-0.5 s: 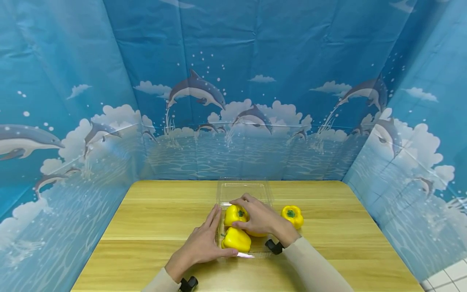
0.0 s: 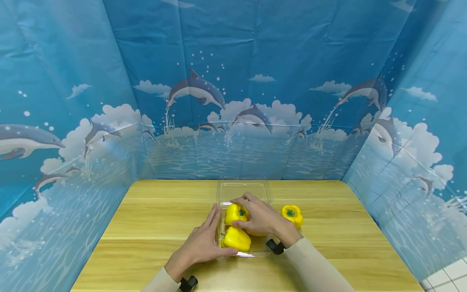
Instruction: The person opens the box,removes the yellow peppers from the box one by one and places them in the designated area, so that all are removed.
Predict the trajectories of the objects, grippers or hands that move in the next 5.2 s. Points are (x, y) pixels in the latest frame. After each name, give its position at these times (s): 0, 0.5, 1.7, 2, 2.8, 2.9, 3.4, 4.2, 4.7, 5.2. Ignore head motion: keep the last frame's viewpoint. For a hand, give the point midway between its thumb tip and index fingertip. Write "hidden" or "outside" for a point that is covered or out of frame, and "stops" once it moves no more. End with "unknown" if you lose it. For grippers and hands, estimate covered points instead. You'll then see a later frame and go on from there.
yellow bell pepper: (236, 215) (237, 214) (241, 214) (243, 215) (253, 214) (253, 214) (260, 212) (268, 209) (274, 207) (282, 204)
right hand: (238, 212) (240, 212) (243, 212) (246, 212) (257, 212) (258, 212) (263, 210) (273, 207) (279, 205) (287, 202)

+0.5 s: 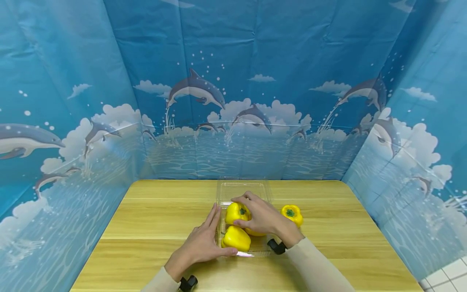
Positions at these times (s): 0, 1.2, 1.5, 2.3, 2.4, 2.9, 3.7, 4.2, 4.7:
yellow bell pepper: (237, 214) (241, 213) (243, 214) (252, 213) (253, 214) (260, 212) (268, 209) (274, 207) (281, 204)
right hand: (240, 211) (243, 212) (246, 212) (256, 212) (257, 211) (263, 210) (272, 207) (279, 204) (287, 201)

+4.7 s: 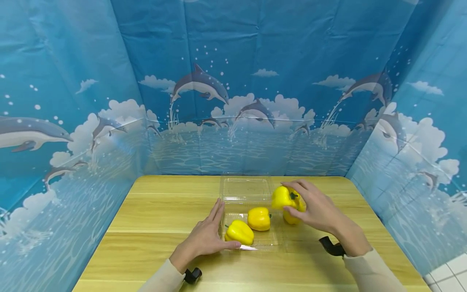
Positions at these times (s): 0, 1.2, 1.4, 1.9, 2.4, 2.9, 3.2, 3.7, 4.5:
yellow bell pepper: (285, 199) (307, 194) (311, 194) (317, 195) (321, 198) (322, 203) (322, 204) (321, 207) (321, 210)
right hand: (290, 196) (312, 190) (315, 190) (322, 191) (325, 195) (325, 199) (325, 202) (324, 204) (323, 207)

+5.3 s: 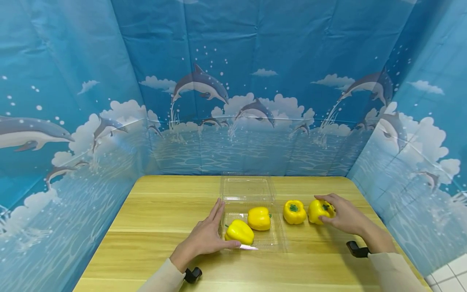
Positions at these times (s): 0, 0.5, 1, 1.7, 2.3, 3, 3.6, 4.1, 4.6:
right hand: (323, 209) (321, 208) (322, 209) (323, 208) (322, 208) (320, 205) (314, 204) (309, 204) (304, 204)

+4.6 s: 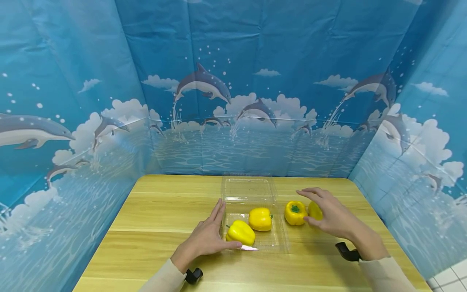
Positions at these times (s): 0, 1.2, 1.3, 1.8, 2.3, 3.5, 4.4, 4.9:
right hand: (306, 205) (292, 210) (291, 211) (285, 213) (279, 214) (271, 217) (267, 218) (267, 219)

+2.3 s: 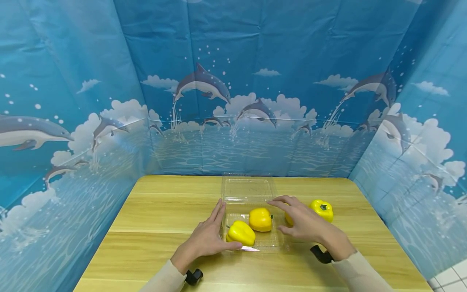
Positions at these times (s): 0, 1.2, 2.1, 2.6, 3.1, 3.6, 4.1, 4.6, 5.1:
right hand: (279, 214) (271, 217) (268, 218) stops

